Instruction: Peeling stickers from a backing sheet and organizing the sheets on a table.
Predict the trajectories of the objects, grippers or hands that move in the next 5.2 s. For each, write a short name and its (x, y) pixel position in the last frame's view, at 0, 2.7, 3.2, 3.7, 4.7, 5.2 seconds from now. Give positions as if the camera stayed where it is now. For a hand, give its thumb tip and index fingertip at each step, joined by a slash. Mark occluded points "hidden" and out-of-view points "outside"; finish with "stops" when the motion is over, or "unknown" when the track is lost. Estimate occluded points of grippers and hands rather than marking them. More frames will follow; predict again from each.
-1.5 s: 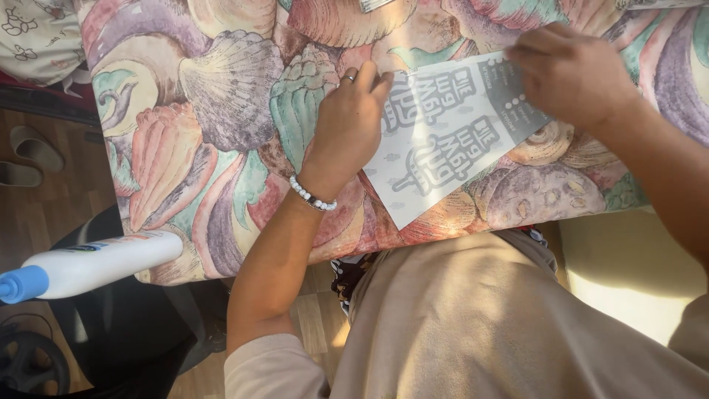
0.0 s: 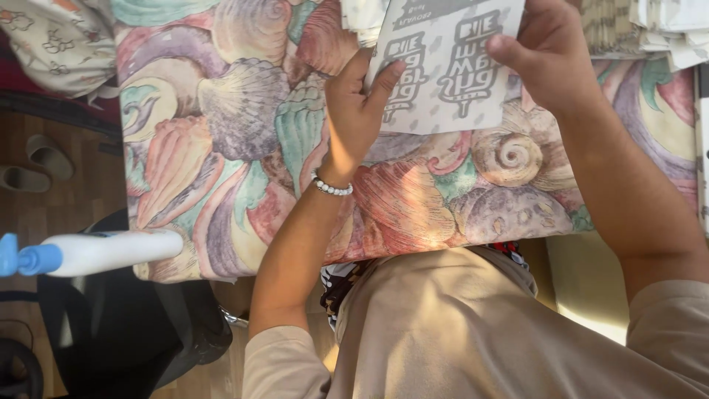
black-and-white printed shawarma paper sheet: (446, 58) (457, 87) (450, 91) (434, 98) (460, 100) (452, 104)
left hand: (400, 66)/(375, 92) (363, 88)/(369, 71) (358, 90)/(364, 79) (354, 92)/(358, 85) (372, 150)/(376, 146) (365, 147)/(374, 144)

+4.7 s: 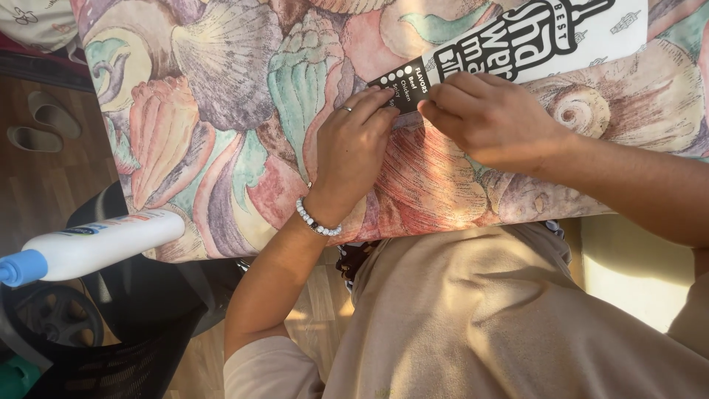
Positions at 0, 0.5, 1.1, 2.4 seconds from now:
black-and-white printed shawarma paper sheet: (510, 47) (498, 53) (491, 53) (493, 54)
left hand: (391, 116)/(396, 111) (382, 113)/(394, 109) (381, 119)/(394, 119) (402, 112)/(415, 97)
right hand: (440, 113)/(429, 106) (445, 104)/(433, 105) (470, 94)/(468, 96) (511, 85)/(504, 82)

